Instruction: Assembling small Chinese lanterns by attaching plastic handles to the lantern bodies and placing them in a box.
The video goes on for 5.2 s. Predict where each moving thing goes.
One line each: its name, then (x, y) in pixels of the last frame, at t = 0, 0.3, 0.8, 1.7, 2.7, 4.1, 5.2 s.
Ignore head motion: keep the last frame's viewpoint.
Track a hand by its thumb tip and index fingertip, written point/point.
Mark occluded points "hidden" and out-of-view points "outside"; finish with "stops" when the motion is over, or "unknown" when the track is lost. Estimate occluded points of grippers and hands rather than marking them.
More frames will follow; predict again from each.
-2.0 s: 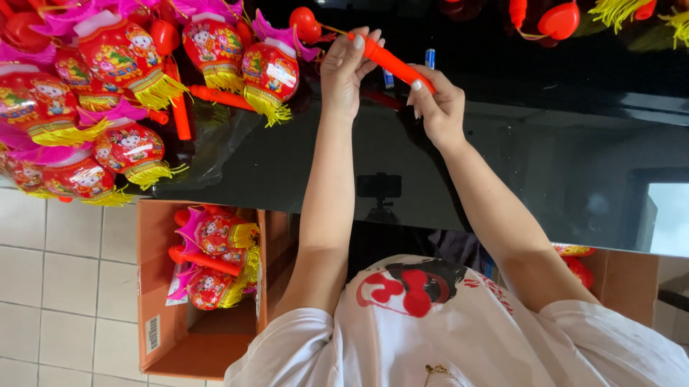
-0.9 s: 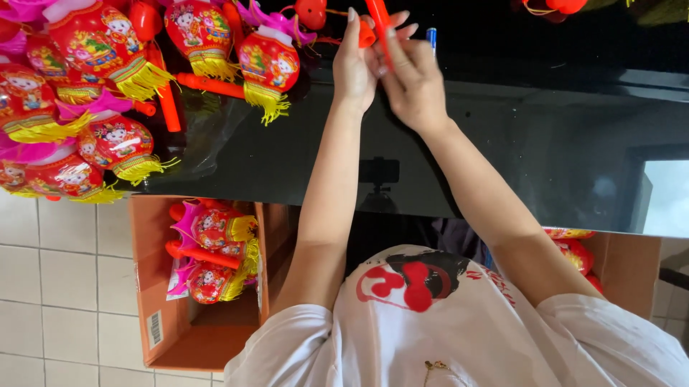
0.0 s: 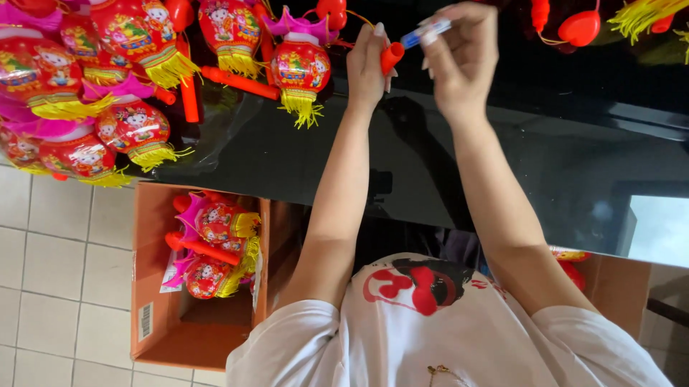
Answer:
red lantern with pink roof and yellow tassel: (300, 67) (299, 66) (300, 66) (301, 66) (304, 66) (315, 63) (316, 63)
red plastic handle tube: (391, 57) (387, 59) (388, 59) (386, 64) (439, 77) (438, 86) (434, 82)
blue and white battery: (425, 33) (407, 46) hidden hidden hidden hidden hidden
left hand: (377, 31)/(386, 53) (377, 31)/(385, 53) (377, 30)/(383, 54) (381, 31)/(384, 54) (424, 46)/(429, 33) (428, 60)/(435, 40) (424, 60)/(429, 42)
right hand: (428, 32)/(445, 24) (406, 47)/(417, 44) (438, 49)/(461, 43) (398, 60)/(390, 54) (429, 79)/(439, 63) (422, 92)/(442, 85) (422, 88)/(437, 72)

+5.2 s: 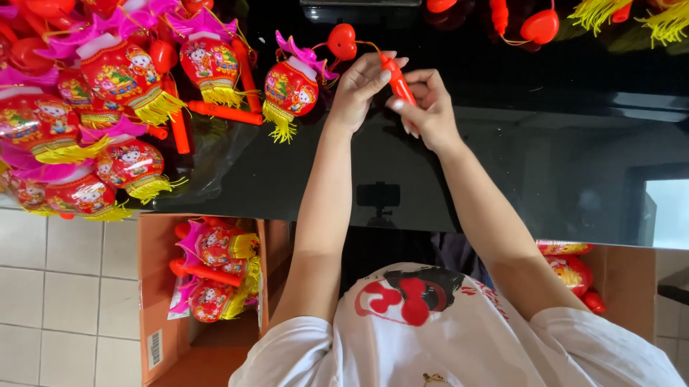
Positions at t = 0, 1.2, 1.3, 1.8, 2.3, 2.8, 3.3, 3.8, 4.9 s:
red lantern with pink roof and yellow tassel: (291, 88) (294, 89) (300, 90) (449, 180) (412, 147) (395, 81) (384, 85) (383, 86) (390, 81)
red plastic handle tube: (404, 94) (417, 120) (429, 109) (482, 130) (494, 99) (439, 106) (444, 95) (447, 99) (443, 103)
left hand: (390, 75)/(394, 57) (405, 94)/(413, 71) (416, 120)/(413, 88) (402, 203)/(422, 120) (406, 182)/(408, 131) (377, 86)/(390, 70) (373, 94)/(381, 68) (382, 104)/(378, 65) (396, 114)/(388, 73)
right hand: (394, 100)/(406, 84) (419, 98)/(404, 113) (420, 116)/(418, 100) (457, 143)/(444, 109) (497, 92)/(478, 69) (441, 96)/(428, 103) (446, 89)/(429, 93) (450, 86)/(431, 92) (446, 86)/(429, 86)

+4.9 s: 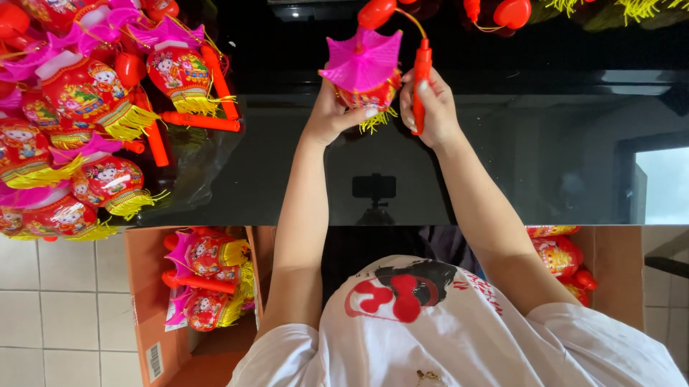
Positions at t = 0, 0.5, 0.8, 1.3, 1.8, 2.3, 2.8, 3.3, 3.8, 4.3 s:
red lantern with pink roof and yellow tassel: (365, 77) (364, 73) (359, 73) (356, 75) (356, 75) (355, 76) (378, 152) (384, 203) (378, 159) (364, 130)
red plastic handle tube: (420, 97) (418, 102) (416, 105) (415, 98) (417, 101) (417, 98) (465, 134) (445, 182) (448, 149) (431, 145)
left hand: (374, 112)/(362, 70) (379, 101)/(355, 61) (365, 97)/(351, 57) (354, 90)/(347, 52) (353, 89)/(345, 52) (351, 90)/(346, 52) (386, 189)/(369, 96) (387, 201)/(379, 222) (373, 205)/(370, 135) (329, 130)/(359, 116)
right hand: (421, 80)/(405, 80) (395, 95)/(403, 96) (391, 104)/(405, 105) (416, 77)/(395, 67) (416, 78)/(399, 79) (416, 78)/(398, 67) (463, 152)/(441, 118) (428, 225)/(427, 235) (442, 164)/(439, 143) (425, 124)/(410, 114)

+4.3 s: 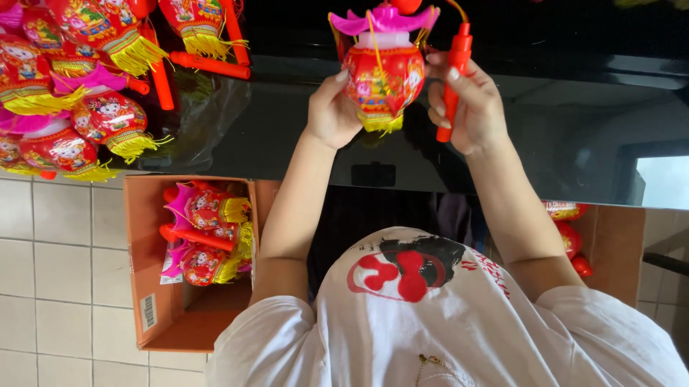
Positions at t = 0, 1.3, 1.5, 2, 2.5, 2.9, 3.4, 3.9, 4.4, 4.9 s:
red lantern with pink roof and yellow tassel: (383, 75) (381, 46) (395, 39) (395, 19) (405, 24) (433, 62) (437, 53) (370, 45) (376, 89) (392, 48)
red plastic handle tube: (451, 97) (464, 85) (490, 68) (459, 69) (463, 71) (535, 107) (486, 128) (476, 130) (470, 114) (459, 73)
left hand: (347, 72)/(379, 60) (393, 78)/(364, 19) (381, 54)/(377, 8) (354, 4)/outside (369, 8)/outside (393, 107)/(396, 22) (387, 108)/(385, 49) (402, 99)/(346, 40) (357, 82)/(376, 50) (395, 77)/(374, 20)
right hand: (448, 72)/(433, 61) (417, 107)/(423, 84) (451, 62)/(462, 24) (444, 33)/(435, 22) (455, 29)/(442, 20) (479, 111)/(539, 53) (437, 111)/(496, 80) (440, 127)/(447, 114) (461, 120)/(432, 89) (394, 78)/(419, 42)

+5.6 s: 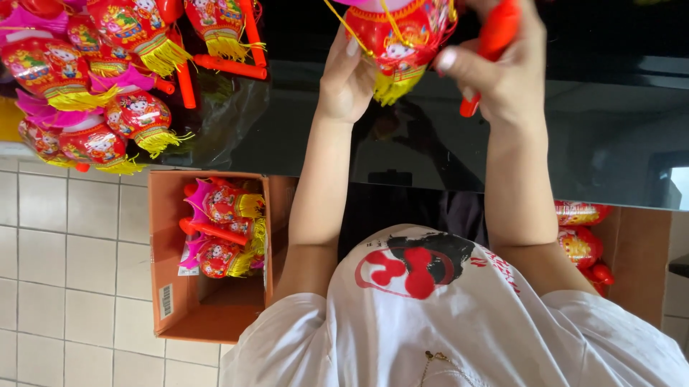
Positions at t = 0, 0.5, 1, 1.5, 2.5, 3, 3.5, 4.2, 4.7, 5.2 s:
red lantern with pink roof and yellow tassel: (401, 30) (432, 17) (438, 20) (410, 28) (401, 45) (403, 32) (401, 63) (334, 77) (320, 65) (320, 65)
red plastic handle tube: (487, 59) (478, 57) (474, 58) (469, 59) (523, 70) (484, 71) (542, 63) (454, 71) (452, 61) (447, 20)
left hand: (358, 44)/(373, 8) (388, 41)/outside (380, 18)/(375, 24) (441, 20)/outside (398, 68)/(397, 7) (352, 9)/outside (408, 107)/(371, 21) (353, 65)/(309, 80) (450, 62)/(432, 49) (420, 5)/outside
right hand: (439, 58)/outside (444, 48)/outside (445, 48)/outside (428, 64)/(455, 7) outside outside/(519, 21) (574, 13)/(557, 25) (448, 61)/(432, 33) (449, 50)/(433, 49) (473, 26)/(459, 21)

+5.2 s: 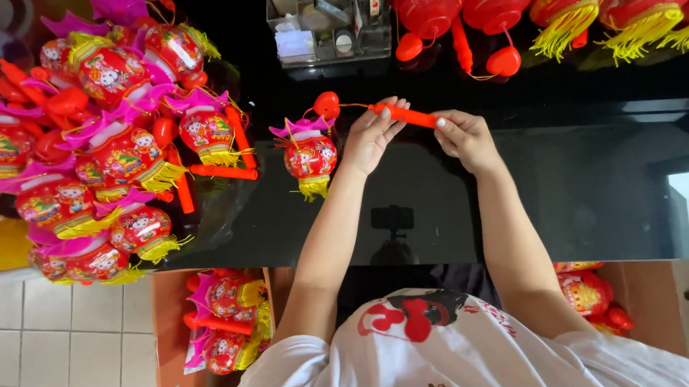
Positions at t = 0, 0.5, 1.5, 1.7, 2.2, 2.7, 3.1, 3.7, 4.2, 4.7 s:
red plastic handle tube: (416, 118) (420, 120) (407, 123) (408, 123) (411, 122) (406, 129) (411, 127) (374, 158) (411, 79) (397, 121)
left hand: (389, 111)/(396, 97) (387, 112)/(393, 98) (372, 107)/(380, 96) (373, 108)/(382, 96) (373, 106)/(382, 94) (373, 106)/(383, 95) (372, 105)/(383, 93) (342, 102)/(359, 97) (355, 101)/(374, 97) (362, 104)/(380, 92)
right hand: (440, 120)/(427, 116) (445, 116)/(431, 136) (423, 132)/(424, 119) (435, 127)/(423, 116) (429, 126)/(418, 126) (426, 127)/(421, 132) (419, 134)/(418, 132) (376, 166)/(375, 158) (439, 40)/(433, 36) (383, 132)/(393, 119)

